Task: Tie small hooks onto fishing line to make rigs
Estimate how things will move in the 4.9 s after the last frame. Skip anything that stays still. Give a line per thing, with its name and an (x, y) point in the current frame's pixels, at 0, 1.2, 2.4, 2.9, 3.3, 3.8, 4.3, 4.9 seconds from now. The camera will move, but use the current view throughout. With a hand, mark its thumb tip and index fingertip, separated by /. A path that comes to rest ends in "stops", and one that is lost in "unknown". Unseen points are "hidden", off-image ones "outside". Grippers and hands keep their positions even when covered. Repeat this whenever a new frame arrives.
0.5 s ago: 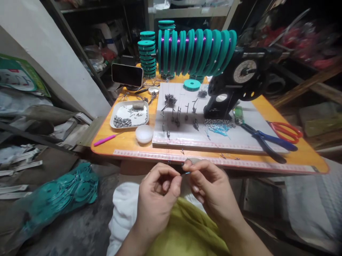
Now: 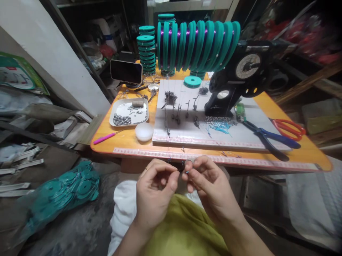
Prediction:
small blue rig tube on fishing line: (184, 172) hidden hidden hidden (192, 181) (194, 182) (200, 177) (201, 177)
left hand: (176, 171)/(177, 174) (176, 165)/(187, 162) (168, 158)/(176, 155) (190, 170)/(190, 171) (182, 178)/(183, 187) (188, 179)/(187, 189) (124, 173)/(132, 168) (119, 142)/(120, 145)
right hand: (189, 171)/(194, 168) (261, 114)/(249, 110) (243, 128)/(238, 130) (209, 172)/(197, 172) (211, 182)/(203, 181) (192, 184)/(194, 178) (198, 179)/(196, 179) (197, 177)/(195, 181)

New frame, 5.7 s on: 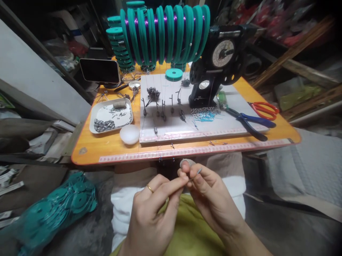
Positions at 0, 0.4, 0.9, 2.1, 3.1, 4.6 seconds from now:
left hand: (177, 191)/(191, 179) (177, 192)/(192, 182) (177, 191)/(189, 183) (179, 180)/(178, 185) (174, 192)/(188, 180) (170, 195)/(186, 183)
right hand: (193, 174)/(190, 179) (193, 176)/(190, 179) (193, 175)/(192, 180) (186, 186)/(181, 184) (194, 173)/(191, 176) (188, 174)/(187, 178)

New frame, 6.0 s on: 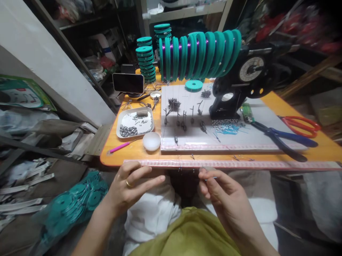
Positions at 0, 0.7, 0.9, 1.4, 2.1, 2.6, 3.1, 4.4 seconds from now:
small blue rig tube on fishing line: (209, 178) (228, 179) (228, 176) (221, 173) (219, 175) hidden hidden (205, 178)
left hand: (145, 176)/(160, 177) (208, 180)/(219, 178) (209, 180)/(219, 177) (208, 178)/(214, 182) (207, 179)/(213, 182) (204, 180)/(211, 183) (203, 183)/(206, 175) (193, 178)/(202, 177)
right hand: (206, 178)/(203, 179) (224, 179)/(221, 180) (226, 175)/(223, 176) (220, 172)/(218, 174) (217, 174)/(216, 176) (213, 176)/(214, 176) (213, 176)/(214, 174) (257, 158)/(244, 146)

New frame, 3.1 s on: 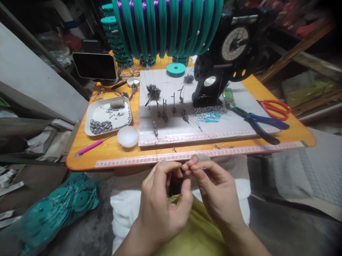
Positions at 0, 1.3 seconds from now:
left hand: (183, 179)/(184, 172) (172, 174)/(181, 174)
right hand: (192, 171)/(193, 169) (236, 148)/(223, 136)

